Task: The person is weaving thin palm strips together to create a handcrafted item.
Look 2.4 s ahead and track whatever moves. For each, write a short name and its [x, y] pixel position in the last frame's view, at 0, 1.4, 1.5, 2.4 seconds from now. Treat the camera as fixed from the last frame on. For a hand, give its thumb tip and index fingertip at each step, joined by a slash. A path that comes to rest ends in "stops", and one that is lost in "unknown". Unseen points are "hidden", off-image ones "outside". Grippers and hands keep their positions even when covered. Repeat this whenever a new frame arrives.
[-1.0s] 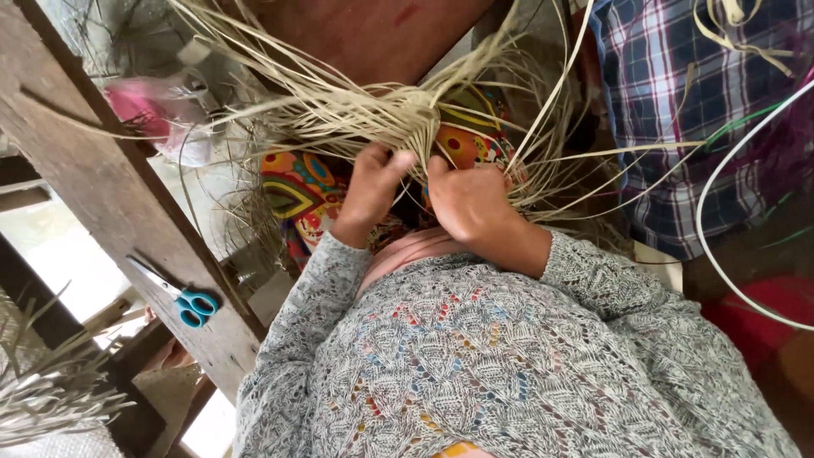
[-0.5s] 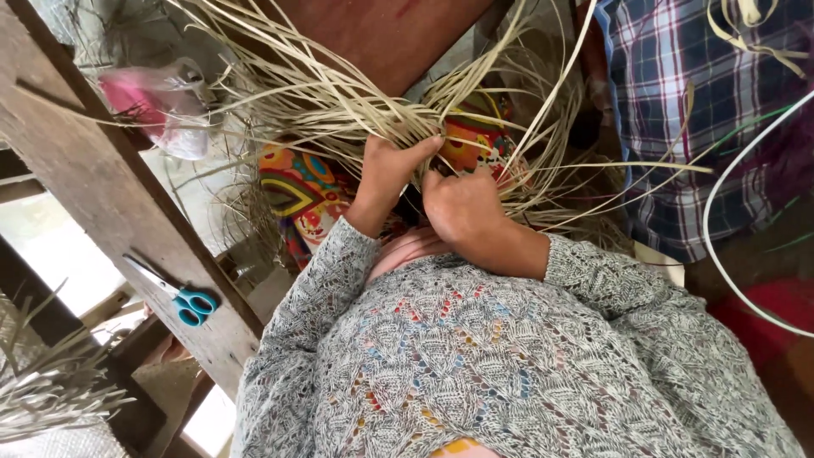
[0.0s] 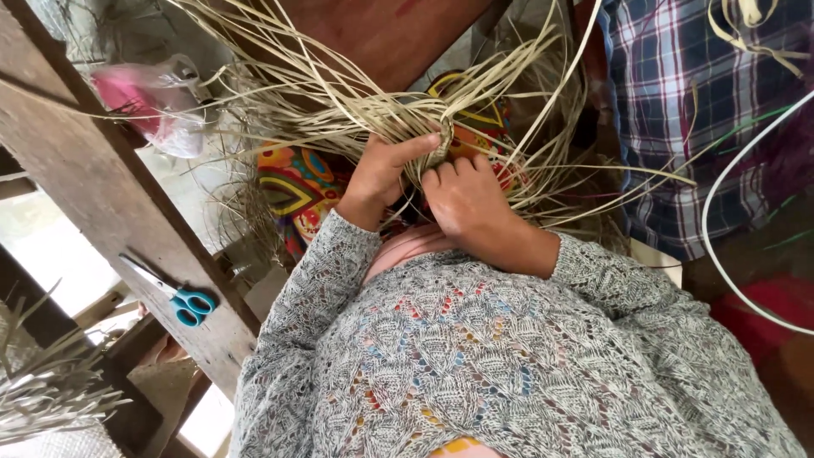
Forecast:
bunch of partly woven palm strips: [426, 127] [435, 135] [438, 134] [419, 143]
right hand: [421, 210]/[435, 183] [458, 151]/[459, 138] [456, 153]/[459, 139] [440, 155]/[437, 148]

